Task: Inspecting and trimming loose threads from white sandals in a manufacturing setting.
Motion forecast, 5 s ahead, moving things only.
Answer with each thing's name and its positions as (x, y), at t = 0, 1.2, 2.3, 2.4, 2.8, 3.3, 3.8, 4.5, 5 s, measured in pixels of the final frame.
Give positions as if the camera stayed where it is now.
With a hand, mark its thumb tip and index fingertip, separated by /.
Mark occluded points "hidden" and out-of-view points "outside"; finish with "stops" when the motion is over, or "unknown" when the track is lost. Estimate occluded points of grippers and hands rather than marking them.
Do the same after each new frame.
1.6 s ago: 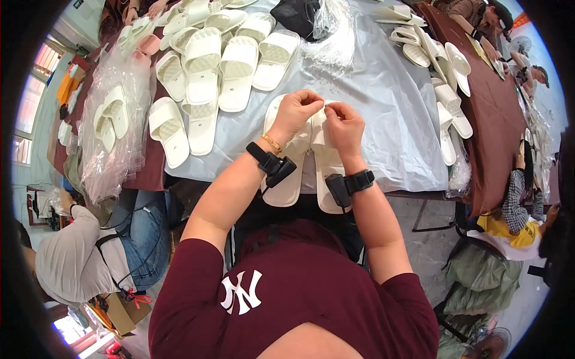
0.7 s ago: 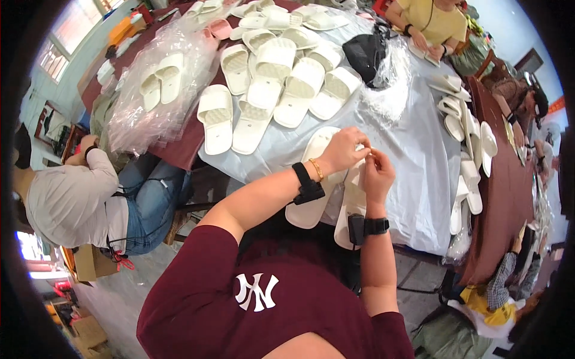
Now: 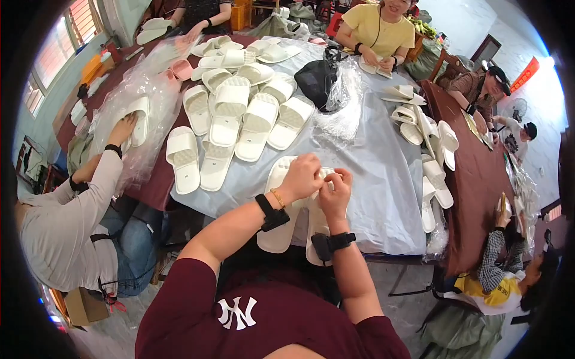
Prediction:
white slide sandal: (279, 205) (228, 114) (178, 112) stops
white slide sandal: (321, 218) (264, 127) (198, 107) stops
white slide sandal: (438, 182) (438, 182) (437, 180) (444, 185) (437, 198) (309, 217) (290, 204) (287, 210) (287, 210)
white slide sandal: (428, 205) (428, 205) (429, 192) (433, 197) (451, 180) (342, 197) (321, 206) (325, 209) (325, 209)
thin plastic loop tie: hidden hidden hidden hidden hidden hidden hidden (320, 146) (305, 172)
left hand: (317, 178)/(315, 176) (238, 112)/(239, 114) (266, 228)/(270, 217) (268, 226)/(272, 215) (280, 224)/(285, 213) (302, 213)/(296, 185) (283, 193)/(289, 172) (304, 213)/(304, 191) (304, 180)/(302, 172)
right hand: (325, 182)/(326, 179) (366, 205)/(362, 204) (437, 188)/(435, 181) (444, 190)/(442, 181) (445, 192)/(453, 183) (360, 194)/(366, 181) (343, 203)/(345, 188) (326, 158)/(324, 156) (312, 173)/(313, 171)

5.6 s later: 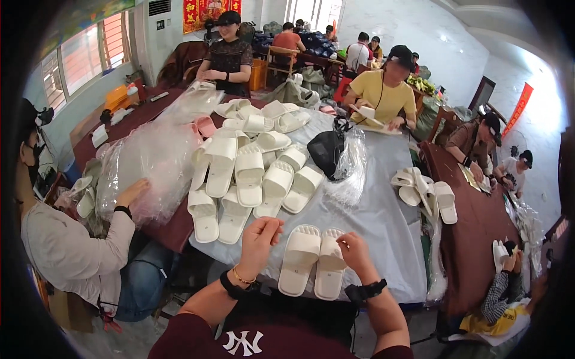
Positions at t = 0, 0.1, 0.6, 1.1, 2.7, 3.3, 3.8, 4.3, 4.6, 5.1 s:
thin plastic loop tie: (336, 240) (316, 238) (318, 267) (307, 245) (320, 259) (319, 263) (323, 264) (326, 263) (329, 256) (326, 263)
left hand: (275, 222)/(282, 224) (284, 232)/(290, 237) (311, 256)/(314, 256) (298, 225)/(295, 221) (337, 232)/(334, 231) (336, 230)/(334, 231) (336, 229)/(333, 229) (336, 232)/(334, 232) (338, 234)/(335, 234) (339, 238)/(336, 239)
right hand: (339, 241)/(339, 239) (343, 244)/(342, 241) (321, 279)/(319, 282) (317, 265)/(313, 272) (317, 280)/(318, 280) (316, 286)/(317, 286) (321, 292)/(322, 292) (323, 294)/(325, 293) (329, 276)/(330, 275) (323, 286)/(322, 288)

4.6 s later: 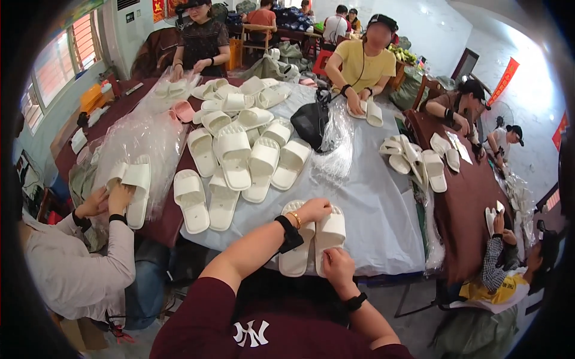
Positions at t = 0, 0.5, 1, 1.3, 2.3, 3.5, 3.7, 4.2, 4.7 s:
thin plastic loop tie: (324, 233) (322, 240) (327, 226) (327, 224) (323, 241) (332, 209) (323, 203) stops
left hand: (331, 210)/(328, 210) (332, 214)/(330, 215) (333, 212)/(330, 211) (332, 212)/(329, 213) (326, 214)/(322, 216) (328, 205)/(326, 205) (323, 201)/(322, 201) stops
right hand: (326, 254)/(327, 253) (321, 265)/(321, 267) (323, 242)/(322, 247) (327, 237)/(326, 236) (325, 272)/(318, 271) (347, 229)/(349, 220) (326, 213)/(327, 201) (325, 208)/(323, 202) (326, 205)/(324, 204)

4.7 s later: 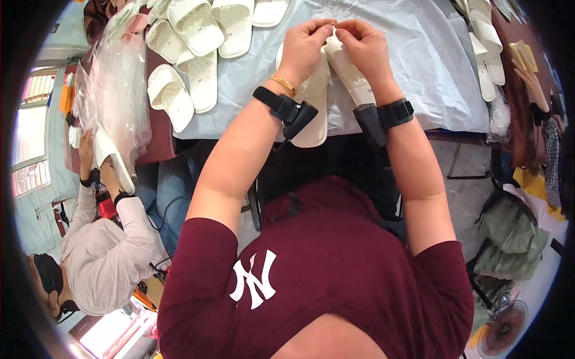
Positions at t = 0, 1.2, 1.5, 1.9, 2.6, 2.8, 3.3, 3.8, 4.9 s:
thin plastic loop tie: (334, 26) (332, 31) (332, 33) (335, 29) (336, 39) (337, 39) (335, 39) (329, 29) (332, 34)
left hand: (330, 28)/(334, 25) (323, 25)/(333, 29) (324, 29)/(334, 32) (328, 28)/(334, 31) (330, 38)/(333, 40) (332, 36)/(334, 37) (330, 36)/(333, 40) (316, 23)/(326, 27) unknown
right hand: (339, 30)/(337, 29) (341, 35)/(338, 33) (342, 37)/(339, 35) (340, 31)/(341, 31) (343, 43)/(341, 42) (342, 43)/(341, 42) (341, 43)/(340, 42) (342, 33)/(340, 32) (341, 38)/(339, 37)

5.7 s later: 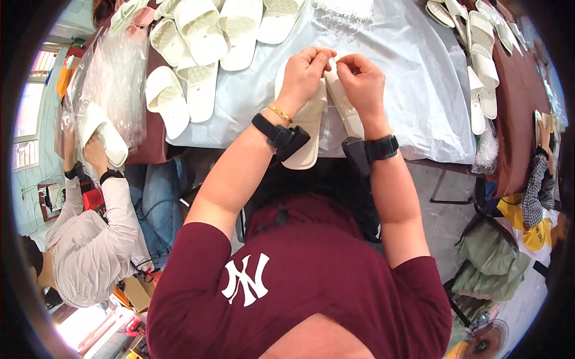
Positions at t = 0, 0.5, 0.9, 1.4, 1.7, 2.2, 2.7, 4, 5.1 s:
white slide sandal: (304, 114) (304, 114) (304, 114) (304, 114) (304, 114) (304, 114) (304, 114) outside (101, 21)
white slide sandal: (345, 105) (345, 105) (345, 105) (345, 105) (345, 105) (345, 105) (345, 105) outside (110, 5)
white slide sandal: (476, 101) (476, 101) (476, 101) (476, 101) (476, 101) (476, 101) (476, 101) (476, 101) (479, 64)
left hand: (327, 53)/(335, 55) (325, 56)/(331, 53) (326, 56)/(330, 53) (329, 58)/(331, 56) (328, 65)/(329, 64) (325, 63)/(327, 61) (324, 68)/(319, 67) outside (342, 156)/(338, 150)
right hand: (342, 64)/(340, 62) (341, 63)/(340, 63) (341, 64)/(339, 63) (342, 65)/(341, 64) (339, 69)/(337, 68) (337, 68)/(338, 66) (332, 70)/(334, 66) (459, 87)/(460, 84) (502, 86)/(503, 83)

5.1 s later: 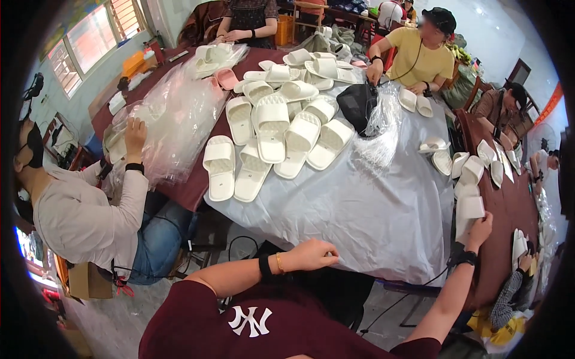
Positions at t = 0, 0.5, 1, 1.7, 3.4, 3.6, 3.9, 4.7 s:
white slide sandal: (469, 215) (352, 216) (322, 214) (322, 214) stops
white slide sandal: (465, 199) (384, 208) (362, 204) (355, 221) (358, 225) stops
thin plastic loop tie: hidden hidden hidden hidden (340, 229) (325, 234) (325, 234) (329, 199)
left hand: (337, 260)/(335, 256) (337, 204)/(329, 191) (316, 206)/(314, 185) (313, 203)/(317, 187) (336, 221)/(341, 227) (316, 212)/(323, 215) (308, 203)/(313, 200) (322, 180)/(311, 183)
right hand: (482, 215)/(484, 212) (393, 213)/(398, 199) (374, 211)/(385, 202) (372, 219)/(376, 212) (351, 239)/(348, 235) (338, 256)/(337, 255) (344, 261)/(345, 262) (332, 220)/(334, 226)

